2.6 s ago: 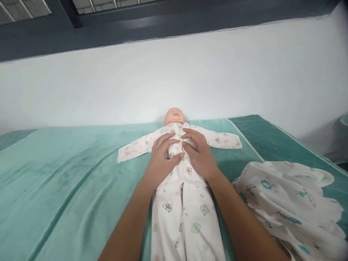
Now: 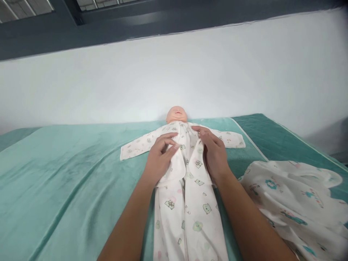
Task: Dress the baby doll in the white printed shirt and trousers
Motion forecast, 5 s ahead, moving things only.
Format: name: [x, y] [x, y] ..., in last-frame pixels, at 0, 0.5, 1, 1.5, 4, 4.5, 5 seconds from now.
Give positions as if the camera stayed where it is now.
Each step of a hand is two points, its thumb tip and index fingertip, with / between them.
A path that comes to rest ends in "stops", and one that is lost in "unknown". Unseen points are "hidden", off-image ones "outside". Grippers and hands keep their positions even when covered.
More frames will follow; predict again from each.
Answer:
baby doll: [182, 151] [182, 151] [182, 151] [182, 151] [182, 151] [182, 151] [189, 144]
white shirt with small green and pink prints: [179, 161] [206, 146] [153, 167] [149, 160] [151, 165] [151, 162] [156, 160]
left hand: [177, 145]/[177, 148] [125, 139]/[128, 140] [157, 132]/[159, 130] [146, 135]/[149, 135] [148, 134]/[151, 133] [146, 136]/[149, 138] [142, 135]/[145, 136]

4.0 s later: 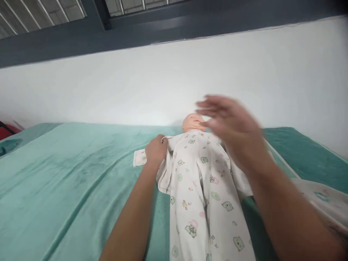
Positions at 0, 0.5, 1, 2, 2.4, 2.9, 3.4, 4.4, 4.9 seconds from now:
baby doll: [198, 156] [198, 156] [209, 156] [205, 157] [201, 152] [201, 152] [201, 152] [191, 142] [186, 156]
white shirt with small green and pink prints: [164, 173] [163, 170] [168, 168] [167, 169] [164, 170] [239, 179] [241, 176] [237, 168] [233, 168]
left hand: [163, 139]/[165, 139] [161, 141]/[163, 144] [157, 140]/[159, 141] [163, 145]/[165, 143] [156, 147]/[159, 145] [175, 147]/[185, 135] [232, 148]/[230, 146] [222, 144]/[224, 142] [213, 134]/[216, 133]

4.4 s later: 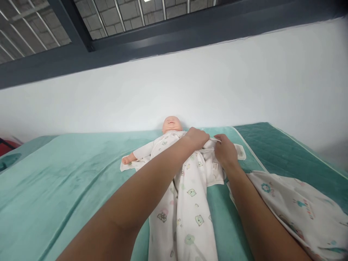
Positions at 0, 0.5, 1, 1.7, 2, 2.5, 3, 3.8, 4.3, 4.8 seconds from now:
baby doll: [173, 145] [167, 158] [171, 153] [174, 158] stops
white trousers with small green and pink prints: [185, 199] [185, 199] [185, 199] [172, 191] [173, 194] [175, 205] [174, 217] [179, 234] [179, 233] [176, 219]
left hand: [200, 144]/[203, 143] [189, 137]/[193, 136] [199, 146]/[203, 142] [161, 142]/[162, 139] [169, 146]/[164, 143] [169, 147]/[165, 152] [159, 151]/[156, 157] [154, 192]/[152, 200] [157, 202]/[153, 177] [161, 185]/[155, 169]
right hand: [219, 143]/[215, 137] [220, 144]/[218, 137] [223, 141]/[225, 135] [187, 144]/[184, 140] [178, 147]/[179, 139] [171, 152]/[179, 155] [194, 154]/[201, 163] [195, 181]/[202, 186] [186, 202]/[189, 195] [185, 181]/[197, 188]

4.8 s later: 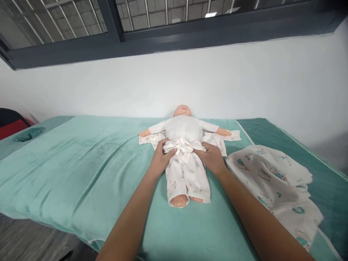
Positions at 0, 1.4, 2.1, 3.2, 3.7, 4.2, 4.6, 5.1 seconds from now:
white trousers with small green and pink prints: [186, 170] [186, 179] [190, 180] [191, 248] outside hidden outside outside
left hand: [175, 149]/[169, 140] [171, 172]/[174, 168] [191, 217]/[178, 181] outside unknown
right hand: [194, 149]/[202, 154] [199, 187]/[207, 192] [197, 184]/[201, 180] outside unknown

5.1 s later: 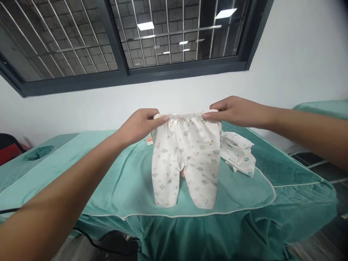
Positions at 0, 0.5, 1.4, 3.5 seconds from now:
white shirt with small green and pink prints: [199, 137] [199, 137] [199, 137] [185, 142]
white trousers with small green and pink prints: [185, 154] [181, 140] [163, 164] [159, 166]
left hand: [169, 118]/[156, 128] [188, 117]/[178, 104] [166, 147]/[162, 147] [152, 155]/[150, 152]

